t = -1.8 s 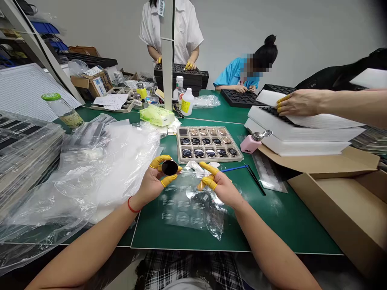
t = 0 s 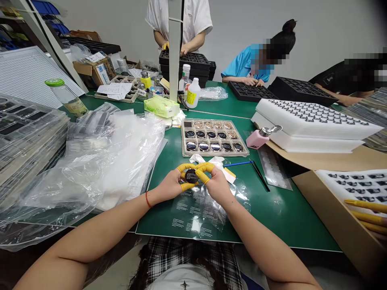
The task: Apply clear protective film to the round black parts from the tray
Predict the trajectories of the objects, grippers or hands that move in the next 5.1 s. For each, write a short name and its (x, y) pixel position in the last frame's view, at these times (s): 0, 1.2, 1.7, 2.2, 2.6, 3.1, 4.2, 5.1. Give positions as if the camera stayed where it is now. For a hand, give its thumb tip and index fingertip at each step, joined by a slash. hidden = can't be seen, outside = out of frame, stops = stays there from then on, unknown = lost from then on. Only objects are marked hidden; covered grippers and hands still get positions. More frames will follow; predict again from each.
right hand: (197, 171)/(197, 174) (220, 173)/(215, 173) (199, 169)/(195, 168) (199, 184)/(191, 184) (203, 184)/(195, 180) (202, 186)/(194, 182) (200, 172)/(195, 171) (212, 185)/(207, 178)

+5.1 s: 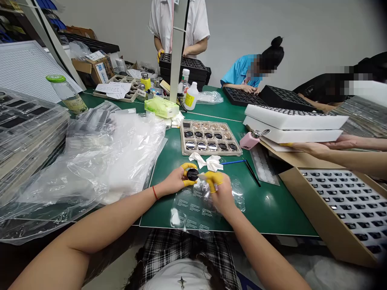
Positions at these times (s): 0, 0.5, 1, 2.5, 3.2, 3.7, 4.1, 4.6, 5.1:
round black watch part: (192, 174) (190, 169) (186, 122) stops
round black watch part: (197, 126) (197, 126) hidden (193, 177) (189, 171) (190, 170) (189, 170) (184, 164) (191, 172)
white wiping cloth: (197, 159) (197, 159) (197, 159) (197, 159) (201, 161) (185, 180) (196, 162) (196, 168) (196, 168)
left hand: (198, 183)/(197, 169) (196, 176)/(193, 160) (191, 170)/(191, 163) (199, 187)/(200, 168) (196, 178)/(193, 165) (194, 179)/(194, 165) (196, 176)/(192, 164) (190, 170)/(187, 157) (197, 179)/(197, 165)
right hand: (212, 179)/(207, 174) (193, 164)/(192, 153) (189, 119)/(187, 118) (206, 174)/(203, 170) (199, 163)/(196, 164) (191, 175)/(187, 174) (200, 161)/(198, 159) (204, 166)/(203, 166) (198, 167)/(197, 169)

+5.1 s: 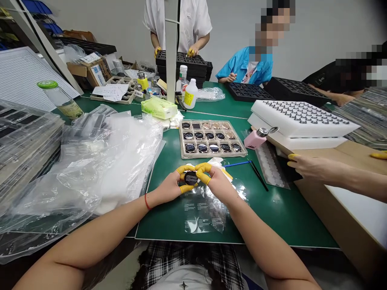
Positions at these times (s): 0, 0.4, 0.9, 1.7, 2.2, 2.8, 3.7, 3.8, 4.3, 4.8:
round black watch part: (190, 177) (190, 178) (190, 178) (190, 177) (189, 179) (189, 179) (203, 124) (199, 121) (196, 125) (196, 125)
left hand: (195, 187)/(196, 170) (195, 188)/(196, 170) (195, 188)/(196, 171) (196, 187)/(196, 171) (197, 188)/(194, 172) (195, 188)/(194, 170) (182, 165)/(184, 161) (182, 166)/(186, 164) (183, 167)/(189, 168) (185, 167)/(188, 166)
right hand: (196, 174)/(196, 175) (197, 175)/(194, 175) (197, 175)/(195, 176) (206, 171)/(203, 168) (232, 174)/(230, 175) (197, 170)/(193, 169) (200, 125)/(200, 122) (200, 120)/(200, 118) (207, 128)/(207, 128) (202, 125)/(202, 124)

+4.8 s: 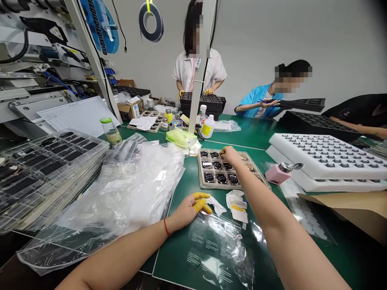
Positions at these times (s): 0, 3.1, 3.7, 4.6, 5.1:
round black watch part: (223, 154) (206, 206) (206, 203) (203, 197) (208, 202)
white wiping cloth: (216, 205) (216, 205) (199, 215) (212, 190) (212, 190)
left hand: (208, 199)/(209, 197) (213, 220)/(211, 201) (215, 218)/(213, 201) (207, 204)/(203, 190) (212, 213)/(210, 197)

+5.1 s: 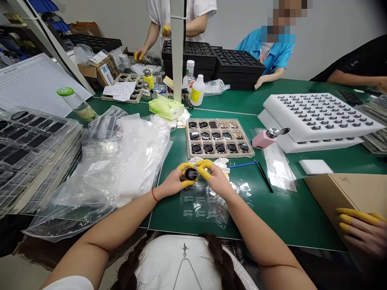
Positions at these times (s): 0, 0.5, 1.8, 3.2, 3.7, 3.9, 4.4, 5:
right hand: (199, 167)/(200, 169) (195, 170)/(195, 173) (196, 171)/(196, 174) (196, 177)/(194, 175) (195, 180)/(191, 176) (197, 176)/(193, 174) (203, 173)/(195, 168) (204, 185)/(192, 182)

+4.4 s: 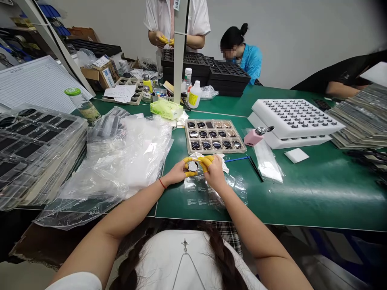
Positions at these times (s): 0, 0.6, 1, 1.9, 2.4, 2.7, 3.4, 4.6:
round black watch part: (192, 166) (193, 167) (193, 166) (192, 165) (193, 166) (198, 147) (211, 123) (211, 123)
round black watch part: (219, 125) (219, 125) (219, 125) (219, 125) (219, 125) (219, 125) (219, 124) (197, 172)
left hand: (198, 173)/(197, 161) (196, 175)/(197, 164) (198, 175)/(197, 163) (197, 175)/(197, 163) (198, 174)/(197, 161) (194, 165)/(190, 152) (183, 150)/(181, 145) (201, 179)/(202, 167)
right hand: (204, 165)/(197, 161) (205, 176)/(194, 174) (207, 170)/(202, 166) (204, 175)/(197, 173) (212, 167)/(211, 162) (201, 149)/(200, 140) (218, 122)/(220, 123) (194, 176)/(196, 173)

